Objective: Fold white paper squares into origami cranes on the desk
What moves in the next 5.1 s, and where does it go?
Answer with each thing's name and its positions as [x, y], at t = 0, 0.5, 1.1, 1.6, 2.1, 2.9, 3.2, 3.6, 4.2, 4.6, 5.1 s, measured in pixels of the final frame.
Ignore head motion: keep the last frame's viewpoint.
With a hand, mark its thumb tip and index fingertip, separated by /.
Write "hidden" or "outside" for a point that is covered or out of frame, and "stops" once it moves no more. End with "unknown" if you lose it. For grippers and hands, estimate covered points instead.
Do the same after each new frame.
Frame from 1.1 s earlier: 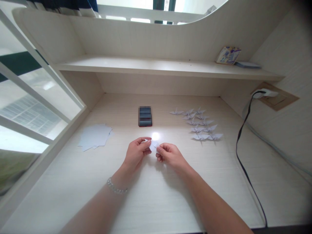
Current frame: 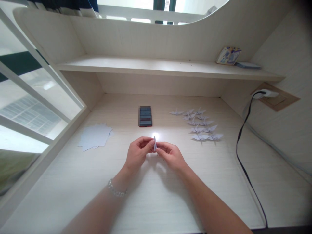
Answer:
partly folded white origami paper: [155, 144] [154, 144] [158, 145] [159, 147] [160, 145] [161, 148] [158, 145] [158, 147] [156, 145] [155, 146] [154, 148]
left hand: [155, 143]/[154, 141] [154, 142]/[153, 140] [158, 147]/[158, 146] [159, 148]/[158, 143] [161, 152]/[159, 149] [159, 146]/[158, 147] [156, 144]/[157, 146] [158, 147]/[158, 152] [157, 146]/[157, 147] [157, 149]/[155, 139] [157, 148]/[156, 146]
right hand: [156, 150]/[152, 145] [156, 149]/[152, 145] [158, 145]/[154, 144] [161, 143]/[157, 144] [163, 142]/[159, 140] [161, 145]/[163, 136] [160, 144]/[159, 143] [160, 144]/[159, 149] [156, 149]/[158, 153] [158, 148]/[159, 151] [159, 148]/[157, 147]

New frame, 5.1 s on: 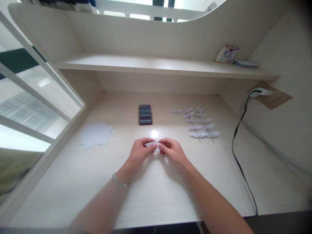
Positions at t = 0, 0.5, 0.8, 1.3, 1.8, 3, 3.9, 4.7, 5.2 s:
right hand: [159, 145]/[158, 144] [160, 145]/[159, 146] [167, 136]/[165, 139] [162, 141]/[162, 141] [159, 144]/[159, 143] [160, 143]/[158, 140] [160, 144]/[158, 143] stops

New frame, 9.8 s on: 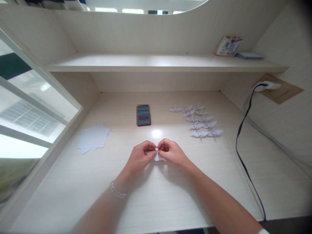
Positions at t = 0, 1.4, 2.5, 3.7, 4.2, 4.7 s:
partly folded white origami paper: [157, 155] [158, 153] [159, 151] [157, 148] [157, 149] [157, 154]
right hand: [161, 153]/[158, 150] [162, 151]/[160, 147] [165, 148]/[161, 144] [157, 146]/[155, 148] [159, 150]/[156, 149] [159, 149]/[157, 149]

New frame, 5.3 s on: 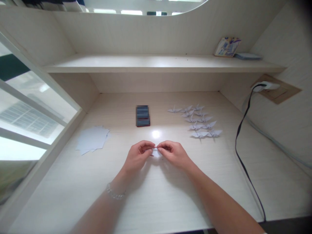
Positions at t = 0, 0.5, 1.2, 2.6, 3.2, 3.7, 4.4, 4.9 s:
left hand: [153, 151]/[155, 146] [155, 150]/[154, 147] [154, 149]/[152, 145] [150, 153]/[153, 148] [155, 153]/[158, 154] [153, 151]/[155, 152] [149, 152]/[153, 153] [155, 153]/[155, 155]
right hand: [160, 149]/[156, 149] [159, 150]/[155, 150] [160, 149]/[156, 150] [161, 152]/[158, 155] [161, 153]/[158, 156] [162, 151]/[160, 152] [165, 152]/[163, 155] [165, 151]/[159, 154]

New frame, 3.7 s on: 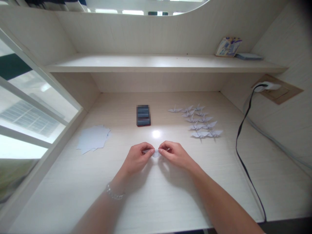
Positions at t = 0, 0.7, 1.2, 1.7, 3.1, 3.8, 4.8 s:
partly folded white origami paper: [156, 154] [156, 155] [159, 155] [154, 145] [155, 145] [156, 149] [157, 153]
left hand: [153, 150]/[155, 152] [150, 152]/[153, 153] [155, 152]/[156, 155] [157, 150]/[156, 149] [154, 147]/[153, 142] [156, 150]/[156, 148] [156, 150]/[156, 149]
right hand: [162, 150]/[160, 152] [165, 151]/[163, 155] [165, 151]/[160, 153] [159, 147]/[157, 149] [160, 147]/[156, 142] [158, 149]/[156, 148] [158, 150]/[156, 150]

